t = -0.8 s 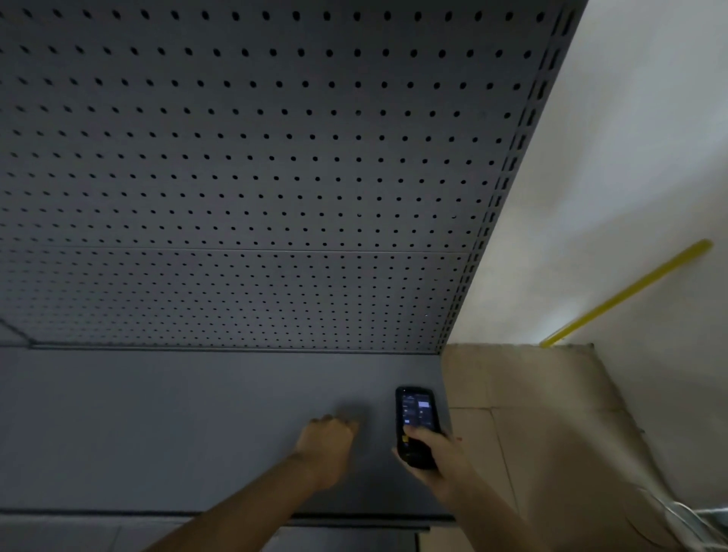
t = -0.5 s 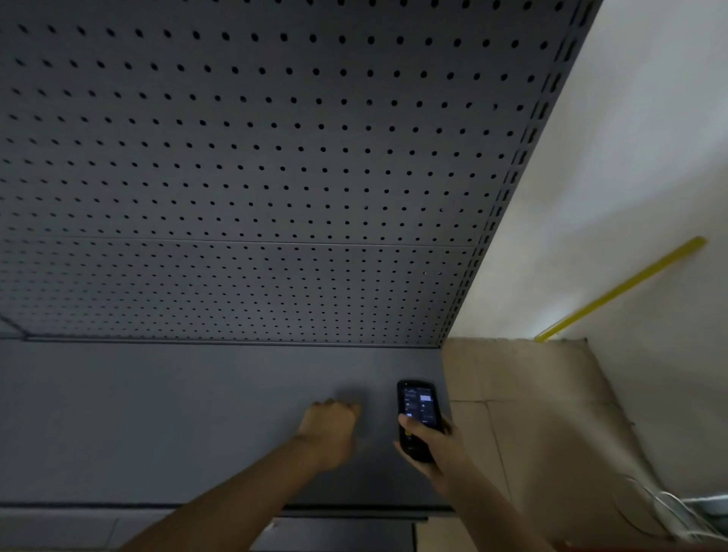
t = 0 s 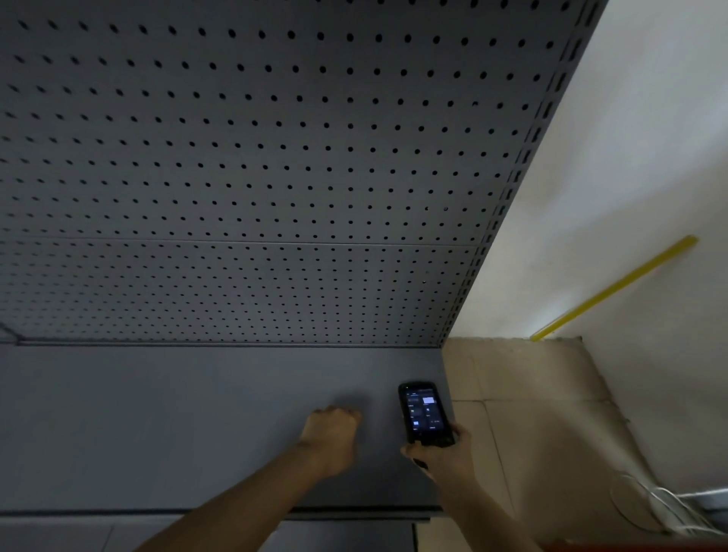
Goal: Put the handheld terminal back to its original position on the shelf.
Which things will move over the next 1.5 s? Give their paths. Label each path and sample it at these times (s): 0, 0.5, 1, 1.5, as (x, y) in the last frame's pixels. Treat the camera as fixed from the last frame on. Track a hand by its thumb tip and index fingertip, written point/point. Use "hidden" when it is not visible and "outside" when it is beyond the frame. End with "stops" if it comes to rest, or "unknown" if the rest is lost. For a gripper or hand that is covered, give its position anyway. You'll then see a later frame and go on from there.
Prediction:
black handheld terminal: (425, 419) (424, 430) (424, 431) (427, 442)
left hand: (351, 439)/(350, 418) (343, 449)/(345, 426) (347, 451)/(347, 428) (353, 461)/(351, 443)
right hand: (400, 452)/(440, 428) (400, 467)/(437, 461) (399, 466)/(446, 445) (421, 466)/(458, 438)

